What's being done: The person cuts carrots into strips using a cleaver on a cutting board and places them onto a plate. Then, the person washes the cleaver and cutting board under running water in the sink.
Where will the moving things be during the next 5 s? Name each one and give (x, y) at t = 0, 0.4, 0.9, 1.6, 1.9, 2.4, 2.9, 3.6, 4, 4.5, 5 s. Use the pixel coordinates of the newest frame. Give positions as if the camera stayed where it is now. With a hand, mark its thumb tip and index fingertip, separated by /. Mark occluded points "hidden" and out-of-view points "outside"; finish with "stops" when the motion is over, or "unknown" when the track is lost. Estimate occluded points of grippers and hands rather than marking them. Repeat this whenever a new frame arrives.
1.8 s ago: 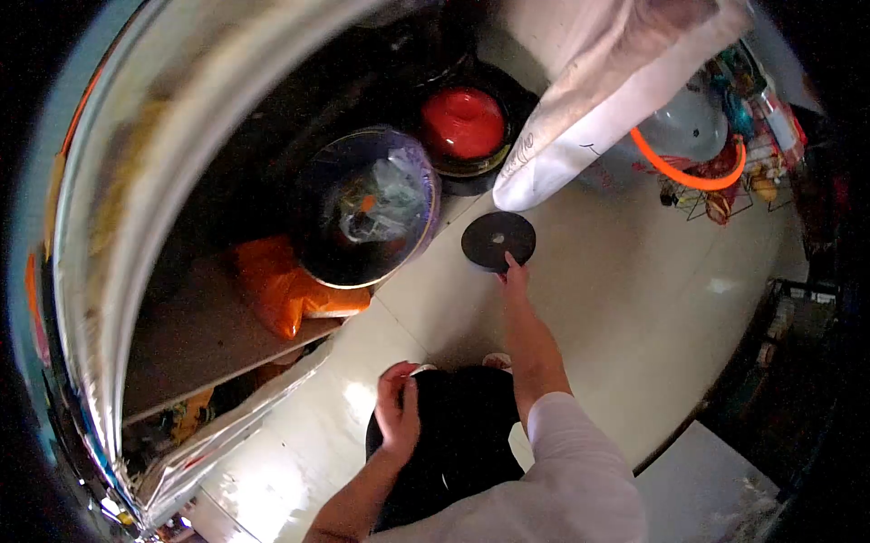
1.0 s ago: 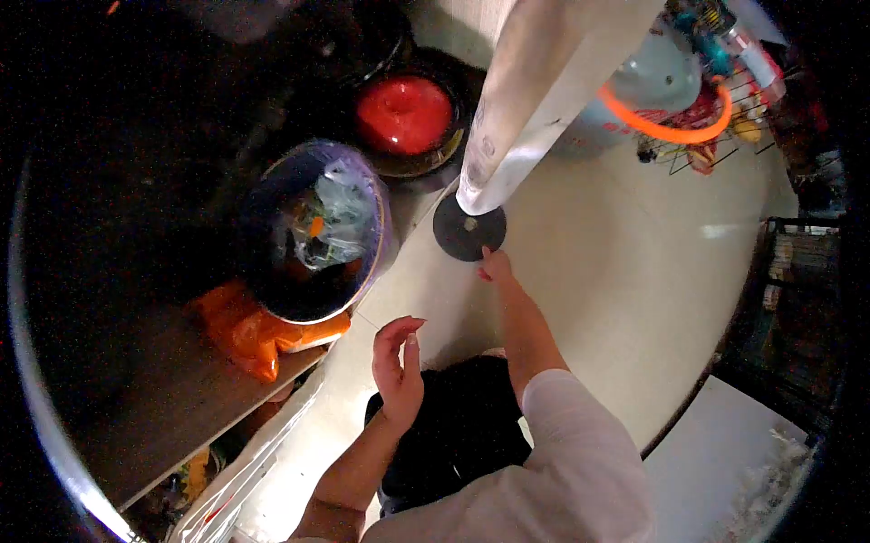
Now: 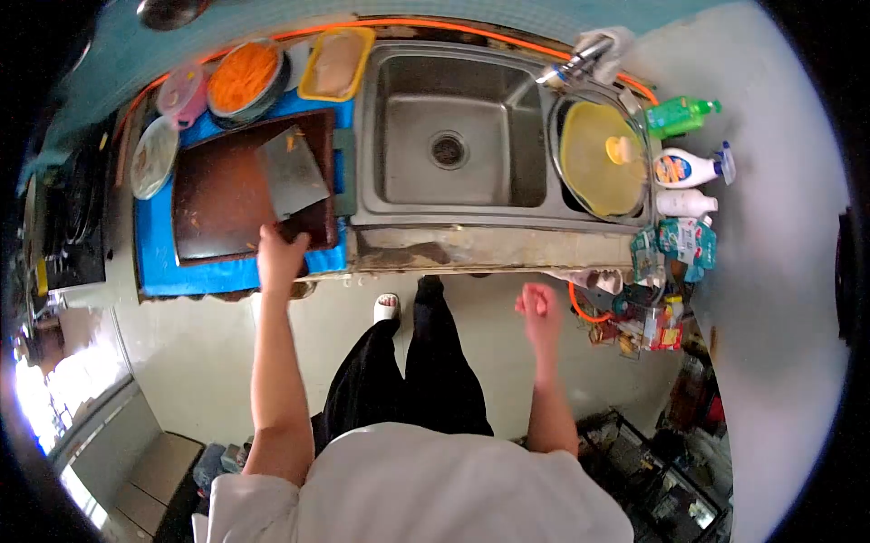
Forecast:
steel cleaver with dark handle: (291, 181) (404, 100) (498, 103) (515, 107) (499, 104) (506, 110) (493, 90) (495, 106) (505, 116) (499, 109) (451, 117)
left hand: (294, 235)/(276, 226) (359, 160)/(362, 162) (501, 105)/(504, 111) (514, 91)/(507, 103) (493, 108)/(503, 113) (475, 123)/(490, 133) (468, 115)/(479, 126) (472, 155)/(459, 135) (480, 163)/(466, 142) (464, 166)/(443, 148) (450, 180)/(419, 172)
right hand: (526, 292)/(526, 287) (592, 124)/(603, 109) (567, 93)/(569, 85) (561, 84)/(572, 73) (523, 99)/(508, 90) (474, 96)/(473, 76) (490, 132)/(488, 110) (479, 127)/(461, 112) (501, 103)/(499, 103) (532, 96)/(537, 92) (564, 98)/(565, 83)

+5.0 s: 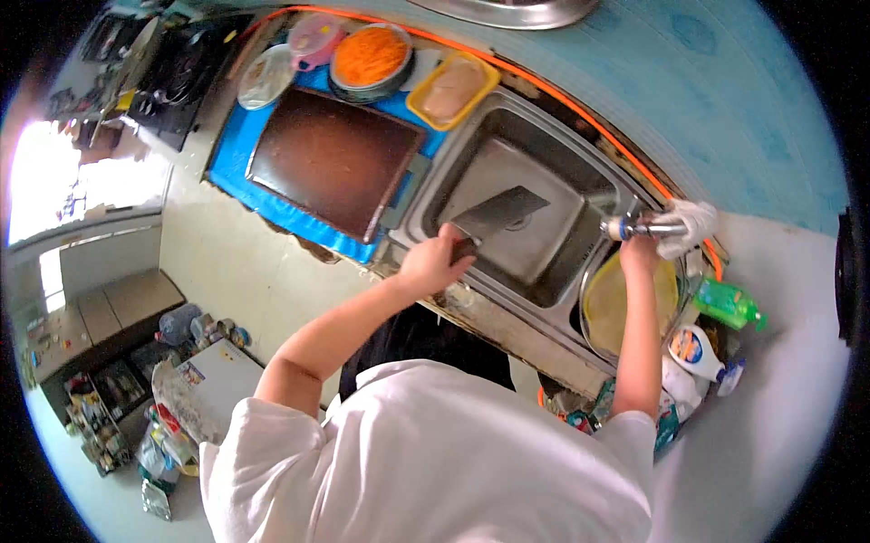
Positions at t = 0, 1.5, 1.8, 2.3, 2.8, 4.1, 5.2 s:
steel cleaver with dark handle: (496, 214) (205, 166) (225, 157) (231, 149) stops
brown cutting board with green handle: (334, 160) (334, 160) (334, 160) (337, 157) (331, 176) (522, 225) (530, 212)
left hand: (469, 260)/(451, 238) (199, 191)/(205, 188) (209, 174)/(215, 175) (219, 174)/(214, 164) (259, 214)/(270, 207) (486, 268)/(492, 262) (520, 246)/(523, 238)
right hand: (629, 232)/(640, 219) (263, 221)/(262, 205) (376, 211)/(377, 206) (408, 190)/(434, 184) (374, 215)/(380, 211) (502, 297)/(493, 285) (612, 199)/(612, 197)

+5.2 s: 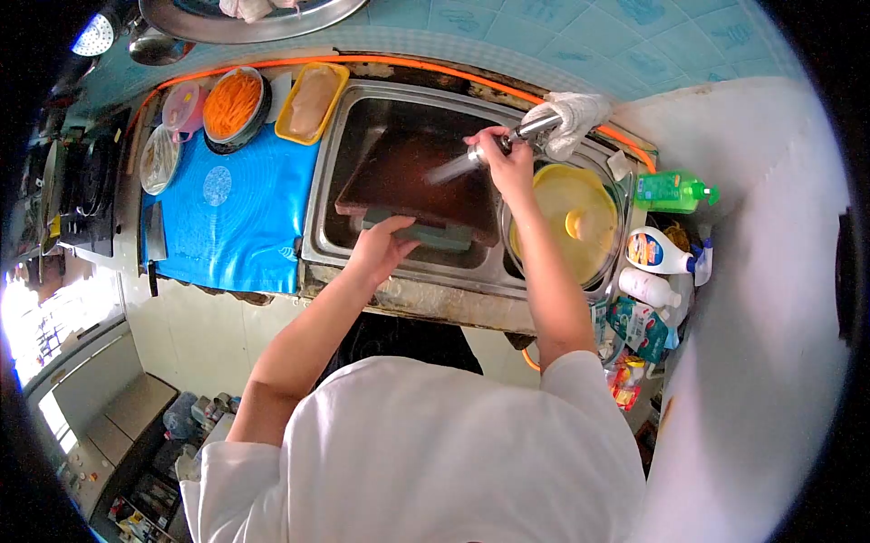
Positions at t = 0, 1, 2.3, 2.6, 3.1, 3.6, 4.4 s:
chrome faucet spout with spray head: (506, 141) (519, 137) (505, 132) (517, 128) (510, 149) (509, 152) (523, 147)
left hand: (405, 219)/(408, 210) (391, 220)/(394, 216) (403, 219)/(407, 216) (396, 228)/(398, 223) (392, 230)/(395, 226) (404, 221)/(406, 217) (388, 246)/(393, 239)
right hand: (479, 136)/(481, 134) (487, 140)/(494, 140) (479, 127)/(480, 126) (484, 122)/(491, 122) (487, 142)/(487, 145) (490, 146)/(489, 147) (490, 150)/(497, 151)

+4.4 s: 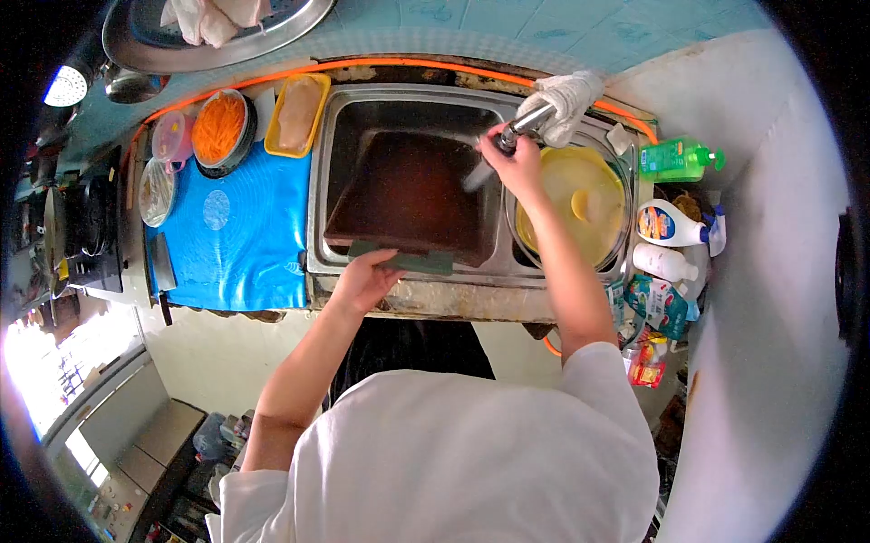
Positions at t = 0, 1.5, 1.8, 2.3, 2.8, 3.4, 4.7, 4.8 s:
brown cutting board with green handle: (408, 193) (414, 196) (407, 187) (414, 189) (418, 190) (410, 191) (387, 206) (381, 214)
left hand: (389, 250)/(395, 243) (404, 257)/(410, 250) (393, 253)/(399, 245) (395, 251)/(401, 244) (397, 248)/(404, 240) (382, 260)/(388, 254) (352, 264)/(357, 251) (347, 268)/(353, 255)
right hand: (481, 139)/(489, 139) (454, 178)/(466, 173) (408, 234)/(385, 218) (455, 170)/(453, 163) (451, 175)/(453, 162) (358, 229)/(344, 213) (527, 143)/(531, 127) (523, 147)/(529, 132)

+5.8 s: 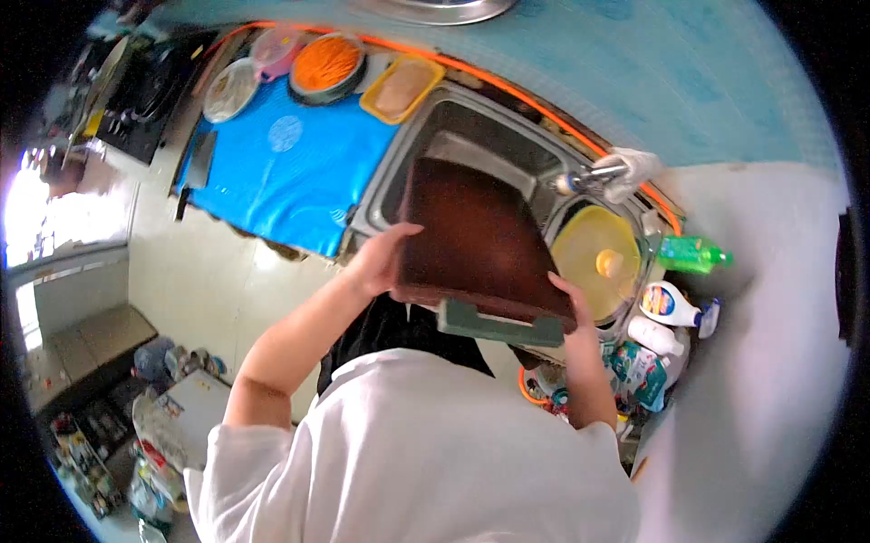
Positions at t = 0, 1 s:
brown cutting board with green handle: (473, 242) (291, 190)
left hand: (418, 227)/(436, 234) (294, 254)/(303, 246)
right hand: (554, 273)/(537, 267) (332, 149)/(360, 143)

